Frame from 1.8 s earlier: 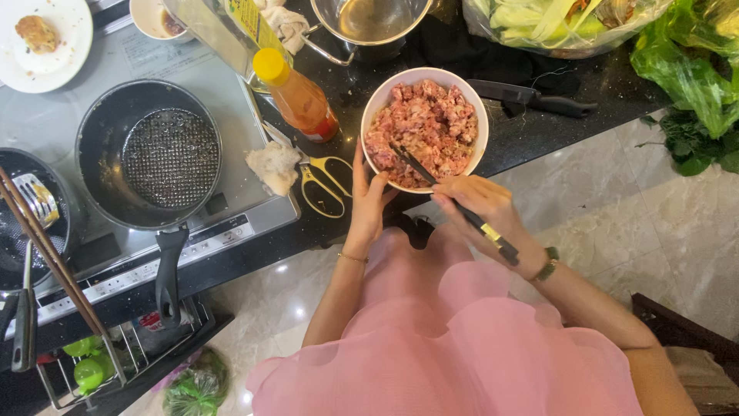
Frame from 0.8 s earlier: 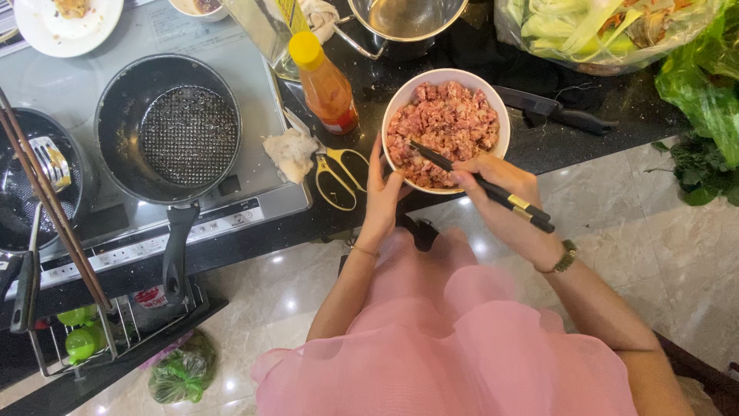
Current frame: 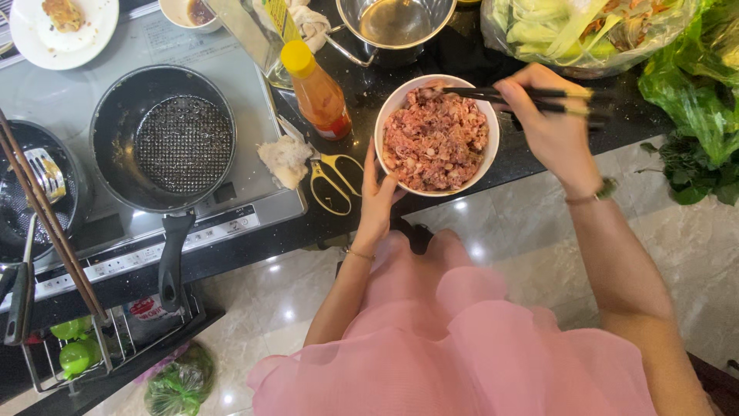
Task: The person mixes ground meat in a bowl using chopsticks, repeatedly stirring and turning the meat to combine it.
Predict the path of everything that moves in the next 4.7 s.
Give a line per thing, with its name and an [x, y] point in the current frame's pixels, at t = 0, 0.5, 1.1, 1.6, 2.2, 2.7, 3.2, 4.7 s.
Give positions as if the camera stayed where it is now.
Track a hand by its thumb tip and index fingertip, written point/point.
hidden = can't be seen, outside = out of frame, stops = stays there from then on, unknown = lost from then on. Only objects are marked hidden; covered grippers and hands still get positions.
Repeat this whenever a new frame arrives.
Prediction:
black chopsticks with gold bands: [525, 99] [523, 178] [462, 222] [527, 140] [527, 170] [508, 185] [545, 126] [539, 122]
left hand: [396, 174]/[374, 139] [396, 173]/[373, 141] [399, 176]/[377, 141] [399, 177]/[376, 142] [396, 172]/[376, 138] [396, 176]/[376, 138] [386, 163]/[373, 126] [389, 163]/[378, 126]
right hand: [504, 85]/[502, 91] [492, 172]/[492, 164] [454, 225]/[446, 213] [500, 132]/[503, 135] [489, 180]/[487, 171] [480, 196]/[473, 183] [508, 126]/[507, 126] [516, 98]/[512, 105]

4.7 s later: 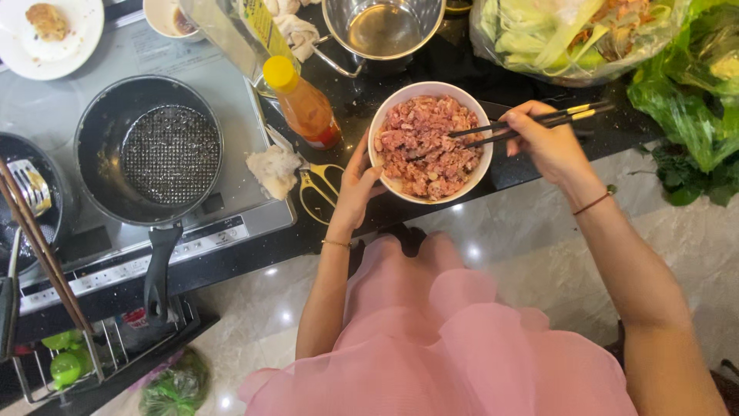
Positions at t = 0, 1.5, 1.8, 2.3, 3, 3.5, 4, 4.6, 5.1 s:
black chopsticks with gold bands: [525, 126] [600, 202] [569, 214] [540, 178] [489, 239] [525, 161] [502, 218] [557, 228] [489, 216]
white bowl of ground meat: [431, 142] [441, 150] [445, 154] [442, 154] [439, 153] [440, 150] [439, 148] [432, 140] [437, 141]
left hand: [379, 168]/[368, 132] [428, 206]/[393, 187] [402, 195]/[373, 168] [401, 194]/[379, 156] [399, 192]/[376, 159] [403, 190]/[377, 157] [401, 190]/[376, 157] [411, 194]/[376, 169] [415, 197]/[376, 166]
right hand: [502, 103]/[499, 109] [604, 184]/[592, 194] [567, 196]/[564, 202] [542, 159]/[529, 164] [472, 241]/[479, 229] [524, 147]/[517, 151] [490, 214]/[493, 210] [546, 216]/[541, 214] [487, 202]/[484, 200]

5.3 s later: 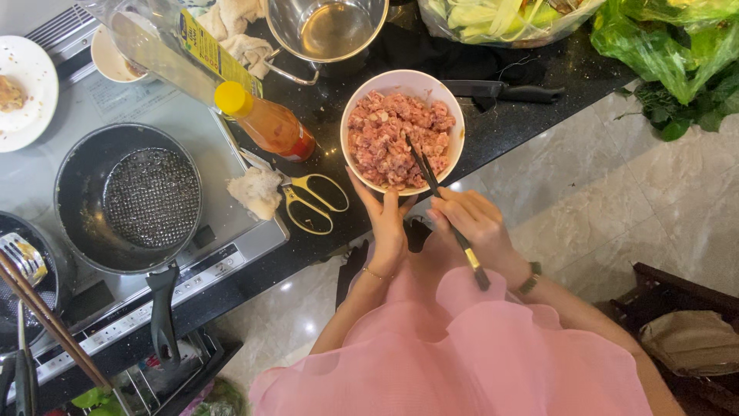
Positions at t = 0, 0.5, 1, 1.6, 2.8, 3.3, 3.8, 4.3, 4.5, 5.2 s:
black chopsticks with gold bands: [447, 213] [464, 180] [496, 141] [470, 134] [495, 124] [520, 147] [473, 198] [510, 142] [524, 130] [482, 122]
left hand: [393, 190]/[351, 169] [392, 186]/[352, 164] [389, 185]/[351, 160] [390, 181]/[352, 158] [387, 177]/[354, 145] stops
right hand: [435, 207]/[439, 202] [453, 171]/[450, 168] [481, 137]/[479, 140] [447, 129]/[449, 131] [467, 129]/[465, 122] [487, 157]/[486, 144] [459, 209]/[443, 197] [478, 145]/[477, 141] [490, 127]/[488, 127] [451, 119]/[455, 111]

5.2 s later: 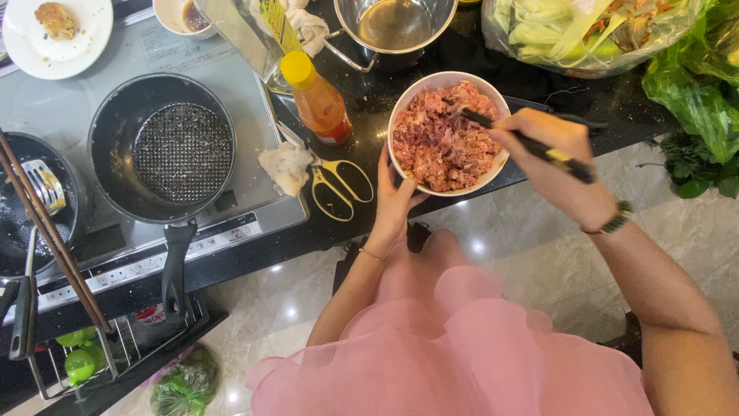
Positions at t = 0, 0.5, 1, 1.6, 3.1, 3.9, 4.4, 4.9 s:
black chopsticks with gold bands: [527, 142] [495, 200] [547, 157] [503, 162] [504, 201] [490, 204] [536, 152] [537, 128]
right hand: [496, 132]/[501, 126] [470, 198]/[476, 188] [516, 143]/[517, 142] [477, 144]/[484, 149] [479, 191]/[486, 188] [463, 199]/[467, 190] [509, 146]/[510, 142] [505, 120]/[509, 117]

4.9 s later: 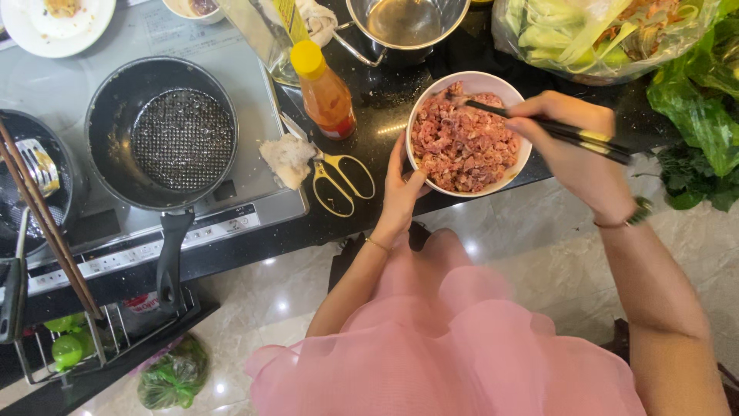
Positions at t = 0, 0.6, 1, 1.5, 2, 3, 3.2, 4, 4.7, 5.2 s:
black chopsticks with gold bands: [547, 128] [588, 189] [532, 155] [562, 163] [623, 186] [566, 173] [558, 174] [547, 191] [515, 220] [522, 179]
white bowl of ground meat: [469, 134] [467, 133] [467, 132] [468, 130] [448, 129] [452, 135] stops
left hand: [424, 170]/[405, 133] [422, 169]/[402, 134] [423, 169]/[405, 135] [424, 170]/[404, 134] [436, 186]/[398, 165] [406, 166]/[389, 135] stops
right hand: [516, 119]/[520, 115] [545, 184]/[546, 177] [541, 138]/[539, 143] [583, 145]/[580, 153] [641, 173]/[634, 192] [569, 146]/[555, 162] [565, 150]/[549, 161] [535, 168]/[533, 174] [497, 229]/[506, 218] [504, 175]/[509, 168]

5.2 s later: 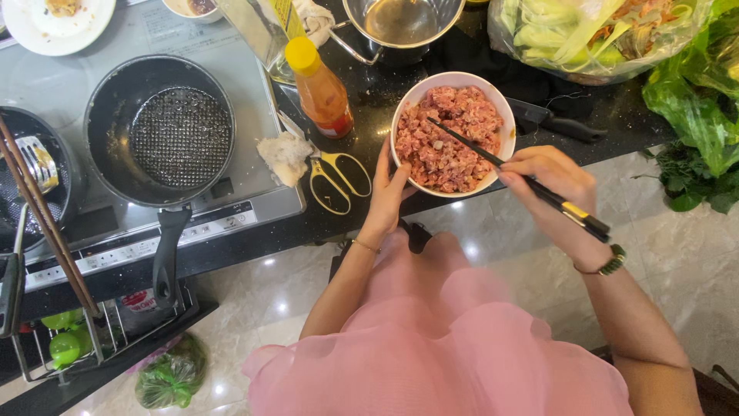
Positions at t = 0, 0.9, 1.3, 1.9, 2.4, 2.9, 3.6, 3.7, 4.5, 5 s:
black chopsticks with gold bands: [520, 178] [491, 146] [586, 156] [524, 151] [552, 205] [516, 193] [568, 152] [584, 150] [558, 184] [554, 167]
white bowl of ground meat: [453, 134] [450, 133] [450, 136] [449, 136] [451, 134] [452, 133] [452, 134] [451, 133] [451, 132] [435, 131]
left hand: [406, 166]/[390, 137] [405, 165]/[389, 136] [404, 166]/[390, 138] [404, 167]/[388, 138] [405, 168]/[388, 137] [405, 168]/[389, 135] [405, 169]/[388, 135] [405, 168]/[387, 136] [406, 166]/[388, 136] [413, 182]/[379, 161]
right hand: [502, 174]/[507, 167] [470, 145]/[480, 141] [555, 147]/[563, 145] [512, 136]/[507, 144] [523, 208]/[526, 195] [483, 192]/[484, 181] [533, 149]/[533, 143] [545, 139]/[547, 139] [527, 184]/[528, 172] [533, 149]/[535, 150]

